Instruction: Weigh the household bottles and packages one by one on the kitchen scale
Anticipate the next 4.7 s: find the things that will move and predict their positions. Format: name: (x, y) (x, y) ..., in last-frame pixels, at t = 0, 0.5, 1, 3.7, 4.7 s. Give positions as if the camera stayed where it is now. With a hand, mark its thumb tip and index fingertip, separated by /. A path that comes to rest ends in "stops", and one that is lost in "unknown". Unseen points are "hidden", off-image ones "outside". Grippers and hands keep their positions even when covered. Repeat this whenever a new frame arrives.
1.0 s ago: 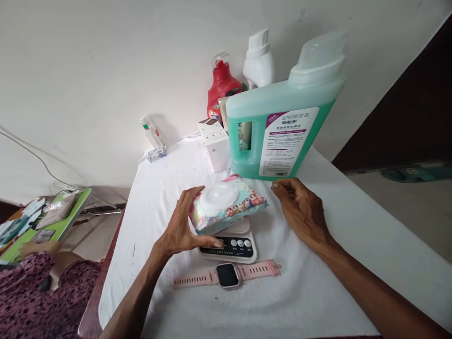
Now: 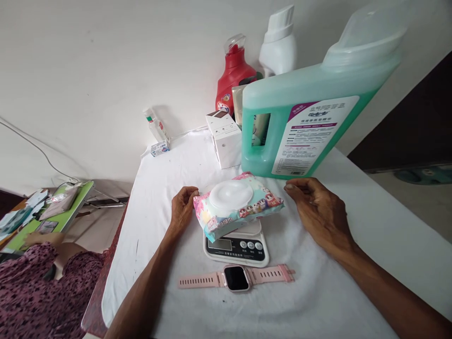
colorful wet wipes pack: (236, 205) (236, 205) (239, 200) (315, 196) (315, 196)
small blue and white printed box: (160, 149) (160, 149) (160, 149) (169, 164) (214, 213)
left hand: (199, 192)/(199, 193) (199, 191)/(199, 194) (240, 228)/(221, 182) (177, 169)/(163, 157) (198, 177)/(215, 180)
right hand: (287, 186)/(287, 188) (287, 187)/(287, 187) (288, 186)/(287, 187) (281, 203)/(282, 225) (263, 216)/(280, 241)

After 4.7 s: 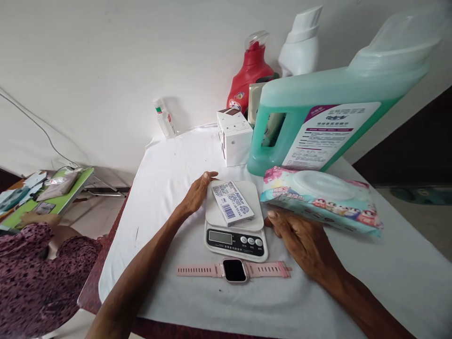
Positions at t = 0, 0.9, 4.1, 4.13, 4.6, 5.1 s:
small clear bottle with white cap: (165, 120) (165, 120) (163, 145) (162, 145) (207, 171) (213, 177)
left hand: (206, 170)/(221, 175) (184, 176)/(199, 180) (166, 139)/(159, 140) (166, 139)/(158, 140) (216, 175)/(206, 162) (185, 157)/(198, 157)
right hand: (269, 212)/(282, 238) (260, 212)/(269, 236) unknown

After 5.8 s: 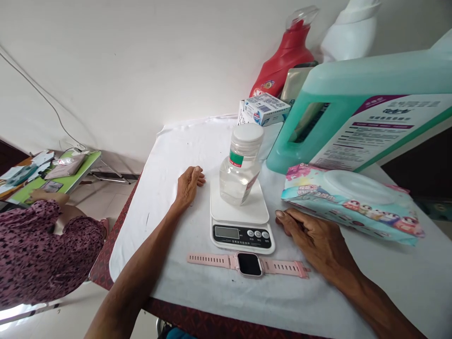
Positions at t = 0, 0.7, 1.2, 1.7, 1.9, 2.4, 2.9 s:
small blue and white printed box: (264, 109) (264, 109) (264, 109) (264, 109) (264, 109) (264, 109) (260, 90)
small clear bottle with white cap: (241, 166) (241, 166) (241, 141) (276, 151) (278, 154) stops
left hand: (199, 165)/(203, 173) (248, 191)/(225, 161) (265, 161)/(243, 150) (297, 168)/(279, 155) (299, 175)/(281, 157) (260, 131)/(238, 117) (273, 105)/(249, 77)
right hand: (278, 213)/(290, 234) (279, 209)/(295, 232) (282, 208)/(297, 230) (286, 207)/(294, 229) (285, 208)/(297, 230) (277, 199)/(293, 218) (272, 186)/(286, 204)

